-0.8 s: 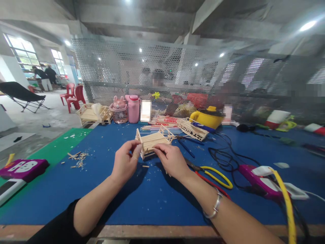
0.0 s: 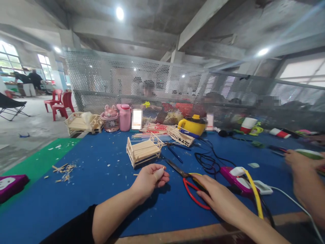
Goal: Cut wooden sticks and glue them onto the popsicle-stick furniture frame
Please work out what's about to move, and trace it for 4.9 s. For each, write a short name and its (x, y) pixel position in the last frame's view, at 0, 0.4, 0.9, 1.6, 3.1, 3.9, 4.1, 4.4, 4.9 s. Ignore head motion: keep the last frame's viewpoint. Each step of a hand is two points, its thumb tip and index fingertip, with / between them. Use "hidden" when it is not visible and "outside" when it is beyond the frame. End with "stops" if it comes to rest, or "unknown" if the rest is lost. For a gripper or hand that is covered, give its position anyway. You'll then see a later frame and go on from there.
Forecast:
scissors with red and yellow handles: (189, 180) (191, 181) (185, 170) (188, 181) (177, 188) (182, 193) (183, 193) (184, 186) (180, 170)
thin wooden stick: (165, 168) (168, 177) (168, 178) (162, 164) (161, 169) (166, 178) (170, 179) (167, 174) (167, 171)
left hand: (168, 167)/(165, 170) (174, 177)/(166, 178) (169, 179)/(168, 182) (165, 164)/(164, 168) (163, 169)/(167, 175) (167, 179)/(171, 184) (169, 179)/(171, 187) (168, 177)/(171, 178) (166, 177)/(171, 175)
right hand: (200, 190)/(190, 174) (188, 176)/(186, 170) (191, 164)/(180, 158) (183, 188)/(176, 170) (167, 191)/(172, 183) (172, 197)/(177, 195) (174, 190)/(182, 201) (179, 191)/(176, 188) (165, 171)/(170, 166)

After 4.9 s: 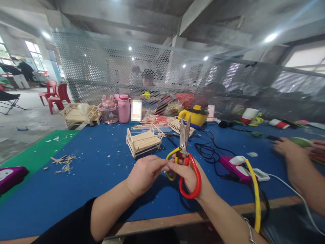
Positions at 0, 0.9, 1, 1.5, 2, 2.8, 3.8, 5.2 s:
scissors with red and yellow handles: (184, 159) (178, 169) (177, 170) (181, 172) (180, 175) (188, 171) (184, 176) (184, 176)
blue hot glue gun: (193, 126) (193, 126) (193, 126) (193, 126) (193, 126) (193, 126) (188, 124) (158, 142)
thin wooden stick: (169, 161) (161, 156) (162, 157) (164, 162) (166, 163) (167, 161) hidden hidden
left hand: (168, 167)/(173, 165) (165, 157)/(166, 159) (164, 159)/(167, 161) (163, 162)/(168, 163) (165, 164)/(171, 167) (167, 163)/(171, 167) (120, 138)/(120, 142) (138, 151)/(131, 149)
right hand: (167, 161)/(172, 156) (168, 171)/(171, 167) (169, 173)/(171, 167) (175, 180)/(176, 164) (172, 186)/(174, 167) (179, 171)/(185, 172) (188, 126)/(191, 123) (159, 150)/(155, 144)

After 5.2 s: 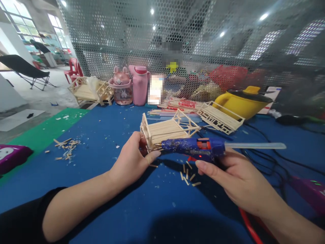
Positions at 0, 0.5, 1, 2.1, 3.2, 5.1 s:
blue hot glue gun: (198, 147) (200, 145) (201, 147) (200, 145) (198, 143) (229, 110)
left hand: (157, 150)/(146, 145) (156, 146)/(146, 144) (155, 146)/(146, 144) (154, 150)/(145, 146) (154, 150)/(145, 146) (163, 175)/(167, 167)
right hand: (196, 159)/(187, 144) (198, 157)/(202, 171) (198, 158)/(192, 156) (197, 158)/(192, 156) (194, 157)/(192, 161) (221, 111)/(220, 108)

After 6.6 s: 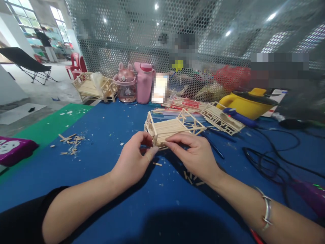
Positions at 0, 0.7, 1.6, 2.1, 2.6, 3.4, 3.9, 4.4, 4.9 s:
popsicle-stick furniture frame: (172, 129) (172, 129) (172, 132) (177, 134) stops
scissors with red and yellow handles: (255, 236) (255, 236) (255, 236) (255, 236) (243, 185) (249, 187) stops
left hand: (156, 147)/(154, 144) (158, 149)/(154, 143) (153, 143)/(150, 133) (148, 129)/(155, 120) (149, 109)/(156, 114) (160, 139)/(151, 132) (160, 143)/(155, 133) (162, 140)/(156, 136) (162, 139)/(157, 138)
right hand: (167, 142)/(164, 143) (165, 142)/(161, 142) (186, 138)/(185, 135) (236, 167)/(226, 143) (238, 186)/(225, 164) (201, 140)/(197, 130) stops

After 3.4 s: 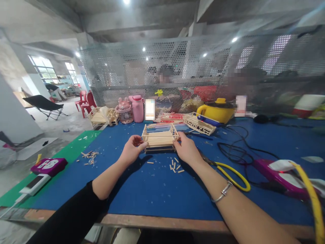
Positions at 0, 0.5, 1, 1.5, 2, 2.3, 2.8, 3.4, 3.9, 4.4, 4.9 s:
right hand: (175, 140)/(174, 134) (175, 140)/(174, 135) (175, 140)/(174, 135) (175, 141)/(173, 135) (175, 140)/(173, 135) (175, 140)/(174, 134) (175, 140)/(174, 133) (176, 139)/(180, 130) (155, 151)/(149, 143) (154, 154)/(149, 143) (151, 145)/(147, 145)

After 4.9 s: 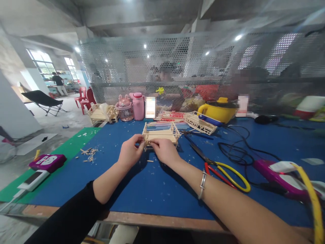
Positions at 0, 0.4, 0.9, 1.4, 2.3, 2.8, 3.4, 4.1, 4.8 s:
left hand: (144, 142)/(145, 139) (143, 142)/(145, 140) (145, 142)/(149, 141) (145, 143)/(146, 141) (146, 143)/(142, 136) (144, 143)/(142, 136) (144, 144)/(143, 137) (135, 137)/(135, 128) (136, 134)/(134, 128)
right hand: (151, 144)/(147, 144) (149, 142)/(146, 144) (150, 143)/(147, 147) (151, 143)/(148, 141) (150, 141)/(145, 141) (149, 141)/(145, 141) (150, 141)/(144, 140) (160, 142)/(153, 140) (147, 149)/(150, 158)

